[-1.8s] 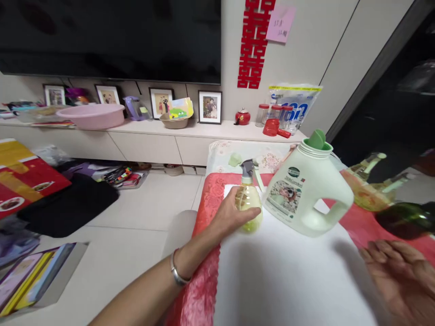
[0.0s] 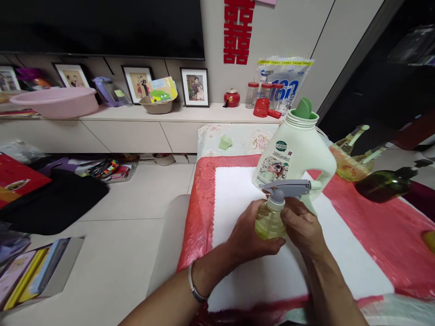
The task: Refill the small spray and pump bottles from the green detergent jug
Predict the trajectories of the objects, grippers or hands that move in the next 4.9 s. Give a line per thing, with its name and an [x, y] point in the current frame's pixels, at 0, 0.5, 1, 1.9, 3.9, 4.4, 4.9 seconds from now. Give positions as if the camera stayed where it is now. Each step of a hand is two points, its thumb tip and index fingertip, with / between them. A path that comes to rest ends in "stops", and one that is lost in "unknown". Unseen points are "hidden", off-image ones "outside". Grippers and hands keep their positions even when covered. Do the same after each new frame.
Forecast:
small yellow translucent spray bottle: [269, 220] [257, 209] [265, 216] [266, 215] [270, 219] [262, 213] [247, 202]
grey and green trigger spray head with tube: [287, 189] [267, 178] [281, 191] [279, 194] [379, 220] [347, 209] [329, 203]
left hand: [282, 242]/[271, 206] [272, 221]/[254, 194] [280, 227]/[264, 202] [284, 226]/[264, 202] [277, 234]/[267, 200] [267, 224]/[258, 195] [254, 210]/[242, 186]
right hand: [280, 208]/[268, 192] [264, 206]/[266, 192] [270, 206]/[280, 200] [269, 210]/[273, 192] [348, 209]/[381, 172] unknown

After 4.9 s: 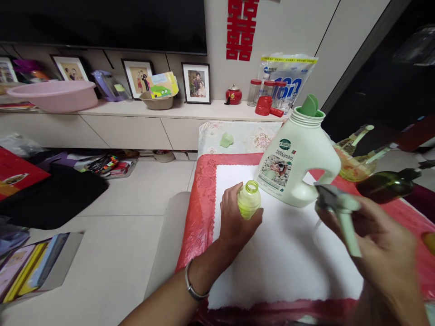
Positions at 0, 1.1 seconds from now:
grey and green trigger spray head with tube: [334, 204] [265, 218]
right hand: [318, 214]/[328, 198] [332, 192]/[347, 185]

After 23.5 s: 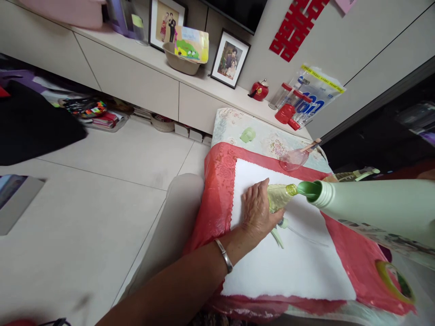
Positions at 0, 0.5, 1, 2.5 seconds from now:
small yellow translucent spray bottle: [279, 197] [276, 197] [266, 189] [265, 195]
left hand: [281, 209]/[269, 180] [276, 210]/[268, 180] [268, 201]/[262, 175] [274, 207]/[262, 180]

